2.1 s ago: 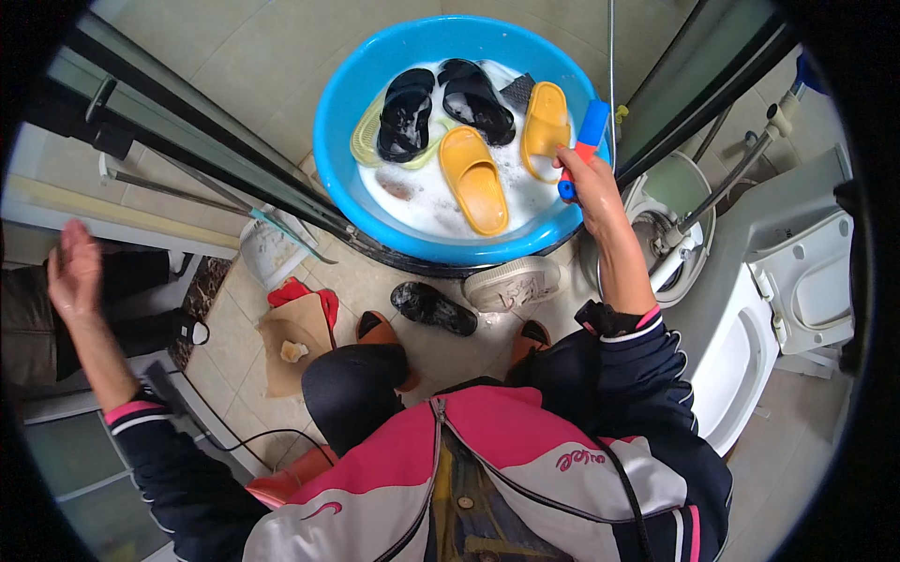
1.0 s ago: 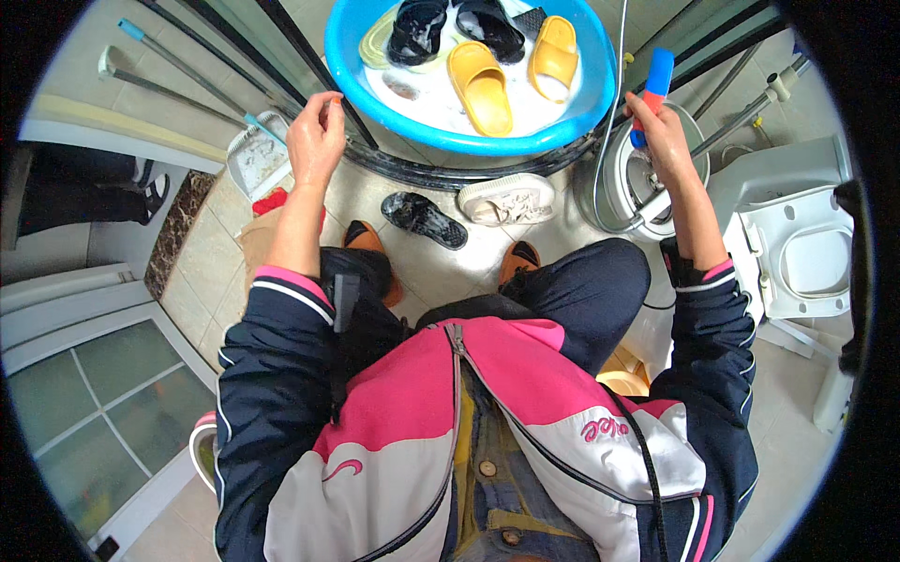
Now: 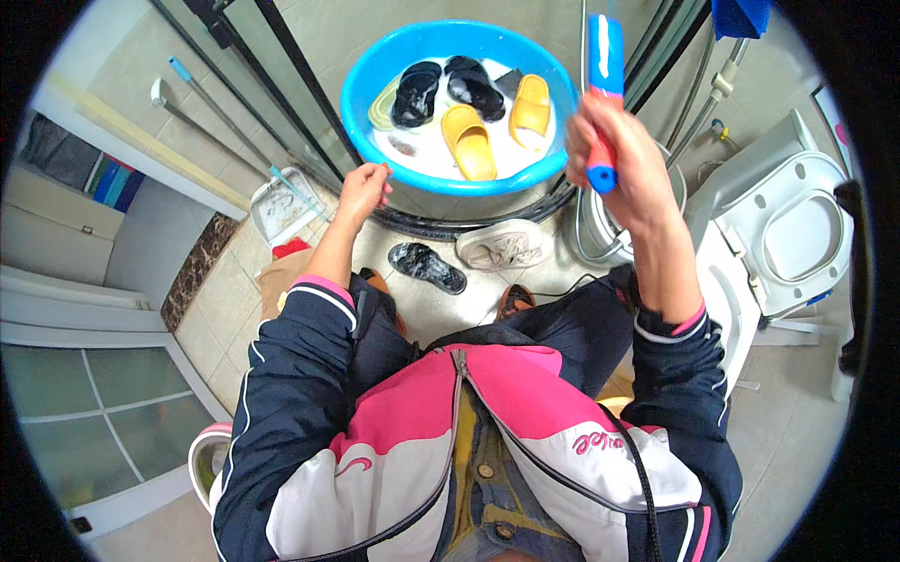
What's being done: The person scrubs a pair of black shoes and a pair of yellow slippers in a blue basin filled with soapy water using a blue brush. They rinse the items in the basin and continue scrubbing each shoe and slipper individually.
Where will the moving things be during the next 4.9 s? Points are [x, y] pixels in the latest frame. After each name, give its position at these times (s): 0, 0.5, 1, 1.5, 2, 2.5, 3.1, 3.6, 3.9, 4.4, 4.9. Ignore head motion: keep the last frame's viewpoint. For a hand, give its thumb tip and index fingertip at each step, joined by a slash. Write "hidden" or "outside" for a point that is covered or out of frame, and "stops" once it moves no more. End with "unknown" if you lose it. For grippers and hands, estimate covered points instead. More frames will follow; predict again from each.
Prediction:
blue scrub brush with red grip: [605, 98] [573, 171] [558, 165] [561, 166] [552, 158] [545, 150] [563, 142] [498, 115] [504, 106] [517, 105] [504, 108]
black slide sandal with buckle: [427, 267] [427, 267] [432, 273] [437, 274] [431, 265] [437, 193] [445, 112] [439, 105] [444, 104] [447, 109] [444, 114]
left hand: [386, 166]/[392, 175] [406, 244]/[404, 249] [424, 273]/[404, 260] [430, 270]/[411, 271] [414, 259]/[417, 255] [355, 175]/[383, 176] [432, 141]/[430, 123] [458, 148]/[457, 130] [454, 154]/[455, 135] [448, 160]/[451, 140] [443, 163]/[449, 142]
right hand: [590, 93]/[597, 139] [561, 180]/[567, 200] [547, 172]/[555, 195] [551, 175]/[556, 196] [536, 166]/[540, 187] [528, 153]/[529, 176] [549, 146]/[539, 160] [499, 119]/[504, 128] [509, 106]/[512, 111] [523, 105]/[527, 117] [511, 111]/[515, 123]

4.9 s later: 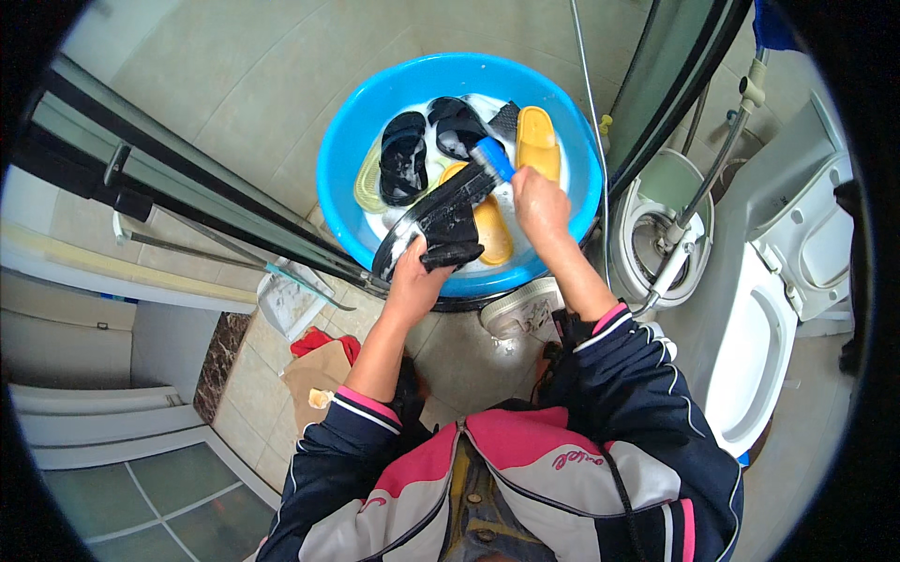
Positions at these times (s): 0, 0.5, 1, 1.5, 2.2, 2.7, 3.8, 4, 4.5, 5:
blue scrub brush with red grip: [506, 171] [487, 193] [499, 183] [491, 200] [499, 182] [477, 199] [361, 224] [381, 192] [399, 168] [447, 173]
black slide sandal with buckle: [437, 218] [431, 224] [437, 214] [425, 195] [428, 204] [427, 210] [417, 218] [436, 209] [440, 204] [471, 196]
left hand: [449, 263]/[450, 236] [455, 256]/[452, 227] [462, 242]/[451, 206] [444, 244]/[442, 207] [407, 210]/[414, 195] [405, 215]/[409, 199] [353, 222]/[369, 215] [359, 204]/[379, 198] [385, 215]/[383, 202] [443, 238]/[431, 218]
right hand: [516, 175]/[522, 187] [495, 186]/[505, 196] [506, 172]/[518, 198] [469, 217]/[483, 227] [491, 186]/[504, 212] [486, 197]/[494, 211] [365, 248]/[375, 237] [380, 215]/[391, 211] [397, 196]/[407, 194] [434, 197]/[442, 204]

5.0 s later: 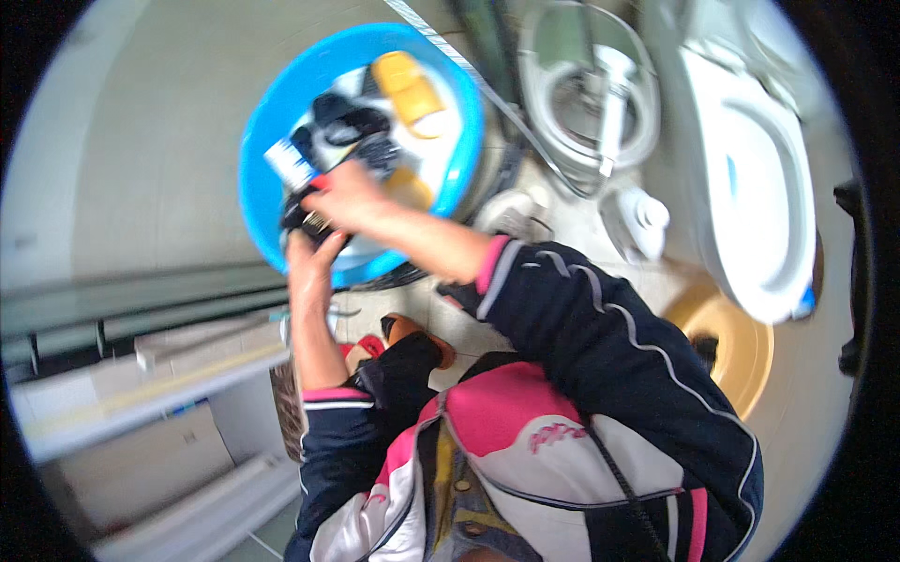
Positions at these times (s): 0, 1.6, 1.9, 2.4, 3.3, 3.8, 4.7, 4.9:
blue scrub brush with red grip: [309, 177] [322, 225] [331, 219] [331, 218] [322, 191] [336, 174] [340, 171] [353, 136]
black slide sandal with buckle: [345, 180] [324, 222] [340, 198] [341, 196] [318, 201] [301, 208] [299, 203] [305, 194]
left hand: [339, 231]/[326, 219] [280, 231]/[289, 222] [290, 220]/[319, 216] [277, 220]/[302, 213] [313, 205]/[299, 197] [287, 220]/[287, 224] [269, 223]/[277, 227] [265, 222]/[282, 219]
right hand: [308, 205]/[326, 202] [321, 233]/[338, 242] [333, 237]/[346, 238] [328, 234]/[337, 229] [319, 206]/[334, 216] [330, 189]/[335, 197] [325, 186]/[359, 154] [332, 162]/[362, 134]

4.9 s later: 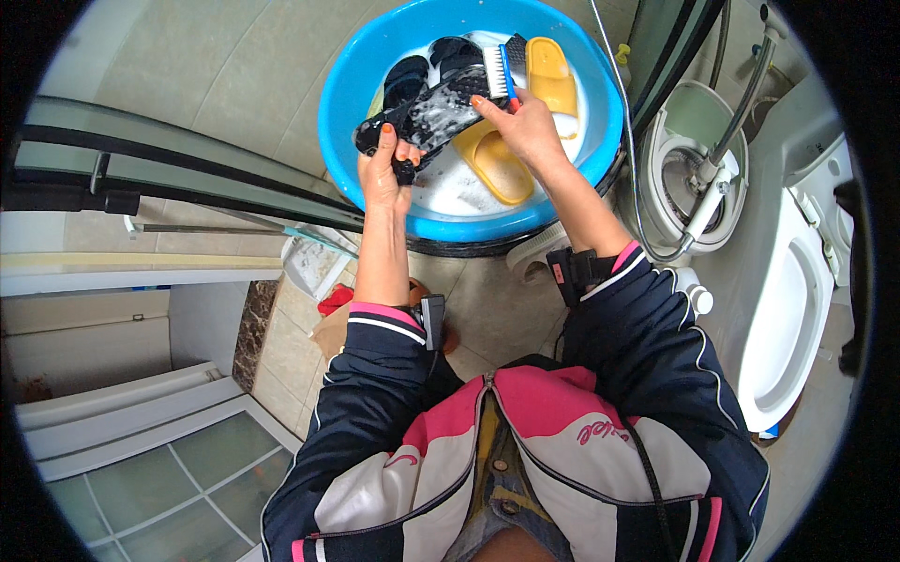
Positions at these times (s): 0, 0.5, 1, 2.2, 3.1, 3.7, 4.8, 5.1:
blue scrub brush with red grip: [508, 93] [508, 92] [508, 93] [523, 100] [533, 94] [431, 202] [495, 89] [450, 140]
black slide sandal with buckle: [432, 119] [434, 133] [433, 132] [436, 122] [448, 110] [404, 123] [456, 172] [440, 158]
left hand: [377, 125]/[391, 131] [383, 140]/[394, 136] [373, 139]/[390, 142] [396, 128]/[393, 132] [406, 127]/[408, 125] [368, 135]/[413, 111] [421, 173]/[455, 163] [402, 156]/[441, 150]
right hand: [477, 104]/[511, 95] [476, 119]/[491, 96] [471, 119]/[493, 96] [474, 103]/[489, 89] [479, 100]/[504, 80] [429, 216]/[418, 179] [506, 90]/[515, 108] [469, 132]/[477, 140]

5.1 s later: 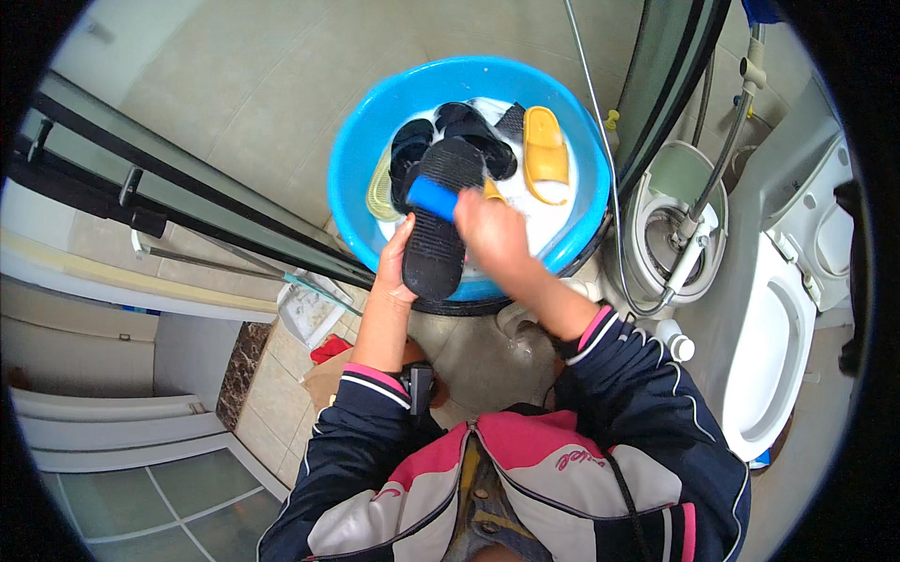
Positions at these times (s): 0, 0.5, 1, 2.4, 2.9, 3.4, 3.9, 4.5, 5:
blue scrub brush with red grip: [450, 207] [443, 217] [430, 233] [424, 252] [434, 226] [481, 177] [460, 203] [446, 233] [459, 227]
black slide sandal with buckle: [440, 222] [430, 214] [430, 208] [400, 210] [425, 209] [435, 216] [425, 211] [415, 202] [439, 210]
left hand: [406, 219]/[441, 214] [393, 219]/[427, 210] [399, 214]/[432, 209] [371, 206]/[403, 197] [392, 212]/[428, 211] [401, 215]/[435, 210] [392, 207]/[425, 202] [415, 209]/[415, 207] [446, 228]/[435, 208]
right hand: [468, 200]/[474, 207] [456, 208]/[465, 217] [446, 225]/[455, 232] [440, 236]/[449, 243] [454, 217]/[459, 220] [490, 177]/[496, 191] [466, 207]/[473, 214] [457, 218]/[468, 227] [472, 204]/[488, 221]

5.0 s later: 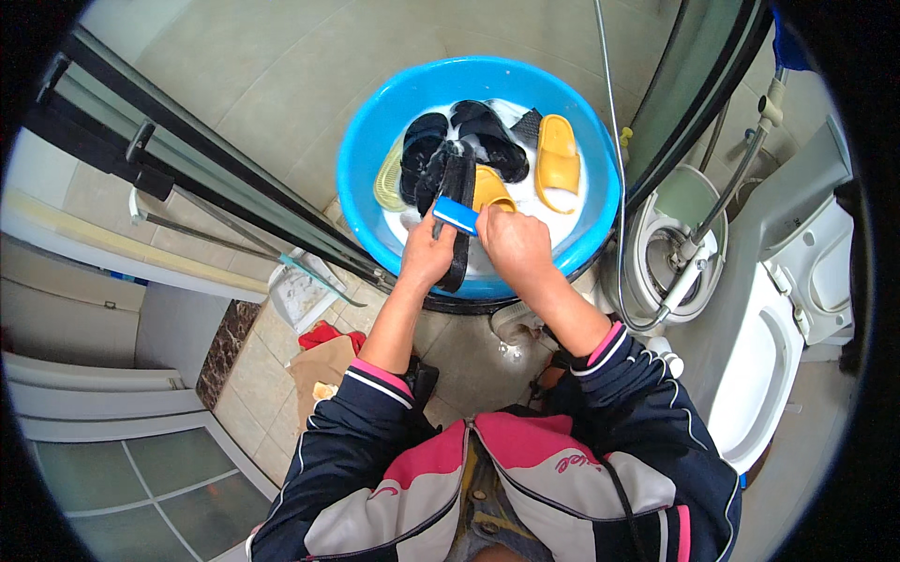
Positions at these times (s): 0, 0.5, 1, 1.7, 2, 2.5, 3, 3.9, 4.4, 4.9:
blue scrub brush with red grip: [472, 223] [465, 217] [552, 166] [571, 175] [572, 172] [568, 176] [565, 178] [499, 177] [477, 193] [458, 195]
black slide sandal with buckle: [453, 204] [440, 201] [476, 223] [495, 224] [497, 218] [493, 225] [493, 226] [475, 205] [461, 207] [448, 210]
left hand: [458, 222]/[448, 201] [444, 210]/[427, 193] [472, 232]/[467, 201] [474, 262]/[500, 221] [480, 253]/[498, 215] [492, 248]/[481, 235] [480, 246]/[470, 234] [486, 222]/[472, 199] [472, 221]/[461, 202] [459, 219]/[441, 204]
right hand: [489, 202]/[501, 221] [483, 208]/[492, 219] [568, 154]/[564, 175] [585, 159]/[579, 184] [586, 160]/[580, 183] [580, 162]/[576, 187] [574, 166]/[574, 190] [508, 175]/[516, 191] [490, 183]/[497, 201] [474, 181]/[484, 197]

